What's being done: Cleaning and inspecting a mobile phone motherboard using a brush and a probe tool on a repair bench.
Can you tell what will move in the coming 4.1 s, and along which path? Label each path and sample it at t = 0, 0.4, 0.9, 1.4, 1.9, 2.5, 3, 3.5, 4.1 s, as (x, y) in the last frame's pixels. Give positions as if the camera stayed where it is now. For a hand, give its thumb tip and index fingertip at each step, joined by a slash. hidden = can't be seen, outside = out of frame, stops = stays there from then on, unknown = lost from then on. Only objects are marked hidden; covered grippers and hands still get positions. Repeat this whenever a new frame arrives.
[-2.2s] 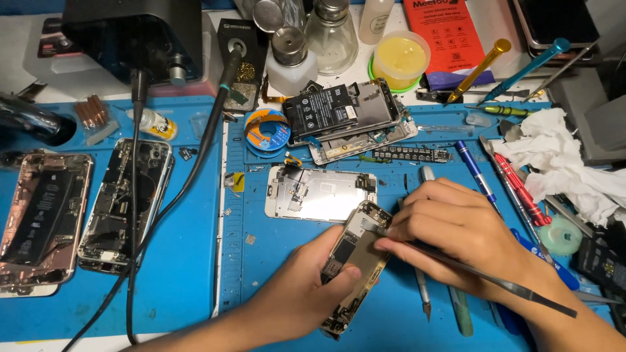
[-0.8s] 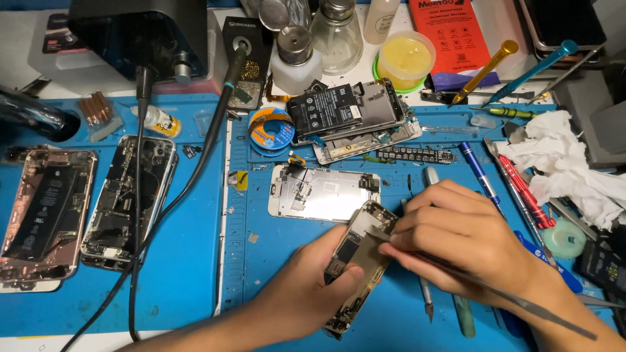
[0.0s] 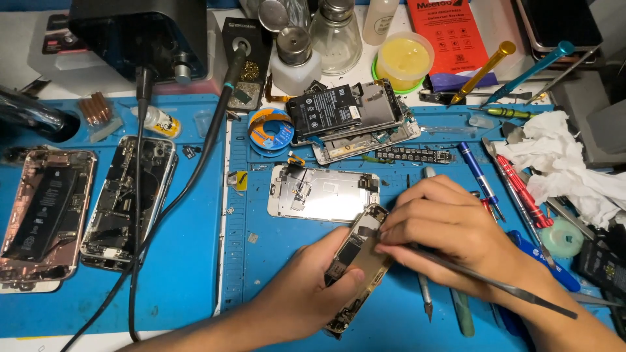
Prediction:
long flat metal probe tool: (484, 279) (480, 275) (482, 281) (480, 293) (473, 275) hidden hidden (533, 190) (531, 173)
small metal shield plate: (369, 232) (365, 232) (368, 227) (370, 228) (369, 239) (422, 223) stops
left hand: (361, 267)/(370, 266) (359, 268)/(369, 268) (361, 267)/(373, 263) (362, 267)/(364, 269) (363, 265)/(367, 266) (365, 263)/(377, 238) (364, 261)/(377, 243) (361, 262)/(372, 254) (361, 264)/(372, 232)

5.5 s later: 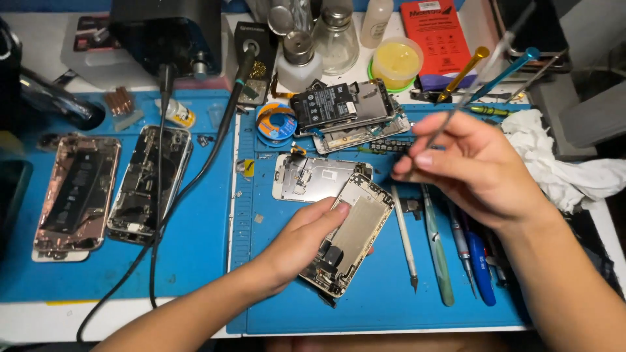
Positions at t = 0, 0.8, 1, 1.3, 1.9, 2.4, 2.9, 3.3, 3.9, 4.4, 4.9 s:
open gold phone chassis with motherboard: (349, 237) (346, 233) (347, 234) (344, 233) (343, 229) stops
long flat metal probe tool: (468, 94) (429, 150) (421, 163) (413, 177) (416, 190) (421, 188) (412, 198) (401, 211) (402, 198) (401, 209) (392, 220)
left hand: (344, 206)/(334, 196) (344, 235)/(365, 204) (345, 237)/(366, 209) (343, 236)/(365, 217) (339, 236)/(360, 204) (339, 234)/(362, 205) (339, 230)/(362, 205) (336, 224)/(361, 198) stops
right hand: (421, 161)/(410, 134) (393, 193)/(384, 183) (384, 198)/(378, 188) (377, 207)/(372, 200) (378, 219)/(371, 214) (375, 219)/(369, 215) (370, 224)/(364, 218) (360, 232)/(356, 224) (368, 222)/(363, 220) (360, 236)/(355, 231) (357, 244)/(351, 239)

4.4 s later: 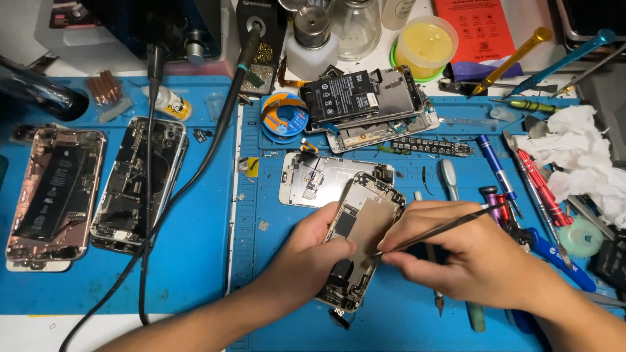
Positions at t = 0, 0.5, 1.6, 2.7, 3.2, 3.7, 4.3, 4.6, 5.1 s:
long flat metal probe tool: (437, 231) (425, 245) (422, 224) (415, 233) (431, 219) (427, 221) (428, 218) (428, 227) (446, 219)
right hand: (384, 262)/(378, 254) (381, 272)/(374, 265) (384, 262)/(373, 255) (392, 261)/(377, 260) (396, 263)/(383, 262) (386, 258)/(374, 257) (384, 258)/(373, 255) (381, 265)/(371, 259) (394, 253)/(382, 246)

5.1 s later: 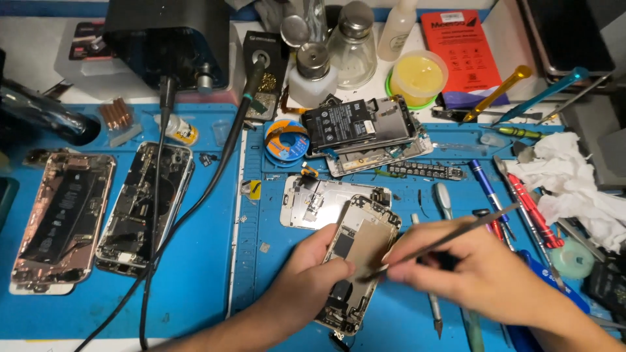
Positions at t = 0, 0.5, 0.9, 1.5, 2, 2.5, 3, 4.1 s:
long flat metal probe tool: (439, 242) (472, 203) (478, 207) (474, 214) (474, 204) (504, 184) (498, 154) (481, 168)
pale green toothbrush: (471, 319) (471, 319) (471, 319) (471, 319) (471, 319) (471, 319) (471, 319) (486, 262)
left hand: (353, 262)/(376, 231) (357, 254)/(362, 227) (360, 254)/(374, 222) (361, 255)/(356, 225) (363, 255)/(375, 229) (361, 243)/(367, 223) (363, 247)/(366, 229) (362, 246)/(349, 224)
right hand: (391, 275)/(379, 267) (411, 221)/(406, 217) (414, 223)/(409, 218) (410, 227)/(404, 222) (411, 221)/(406, 217) (433, 204)/(429, 204) (453, 187)/(438, 197) (454, 220)/(459, 209)

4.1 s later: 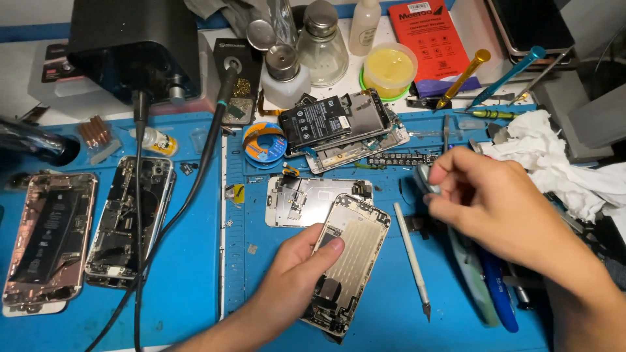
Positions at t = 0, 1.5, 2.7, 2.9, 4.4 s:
open gold phone chassis with motherboard: (346, 264) (350, 261) (371, 250) (344, 218) (296, 254)
pale green toothbrush: (455, 242) (450, 221) (447, 229) (443, 234) (432, 233)
left hand: (341, 239)/(332, 218) (347, 241)/(366, 232) (322, 282)/(361, 223) (274, 253)/(314, 190) (280, 222)/(329, 199)
right hand: (430, 206)/(433, 194) (412, 203)/(412, 182) (417, 195)/(390, 164) (408, 206)/(384, 172) (451, 252)/(408, 229)

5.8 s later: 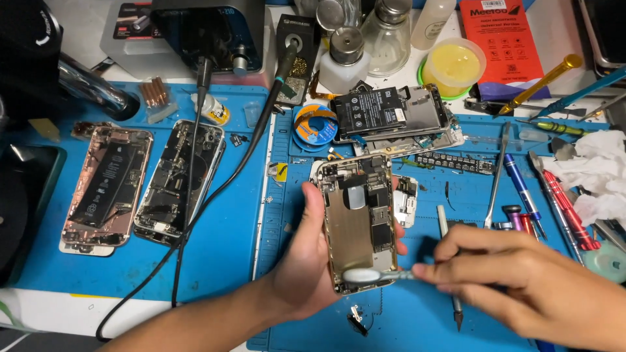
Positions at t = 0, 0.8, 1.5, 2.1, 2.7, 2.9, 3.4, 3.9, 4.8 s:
open gold phone chassis with motherboard: (358, 223) (347, 215) (357, 227) (351, 223) (341, 206) (343, 208) (343, 206) (348, 213) (371, 236)
pale green toothbrush: (425, 276) (420, 255) (444, 245) (426, 251) (412, 258) (429, 247) (442, 231) (455, 212) (470, 224)
left hand: (304, 185)/(396, 189) (291, 200)/(387, 211) (306, 245)/(393, 230) (299, 224)/(390, 218) (293, 177)/(376, 186) (292, 177)/(377, 183) (291, 176)/(370, 168) (296, 176)/(383, 176) (387, 246)/(413, 242)
right hand: (449, 285)/(408, 273) (462, 255)/(407, 254) (481, 251)/(436, 240) (454, 264)/(416, 252) (448, 258)/(411, 251) (459, 251)/(419, 252) (482, 227)/(440, 229) (482, 224)/(464, 202) (421, 267)/(462, 254)

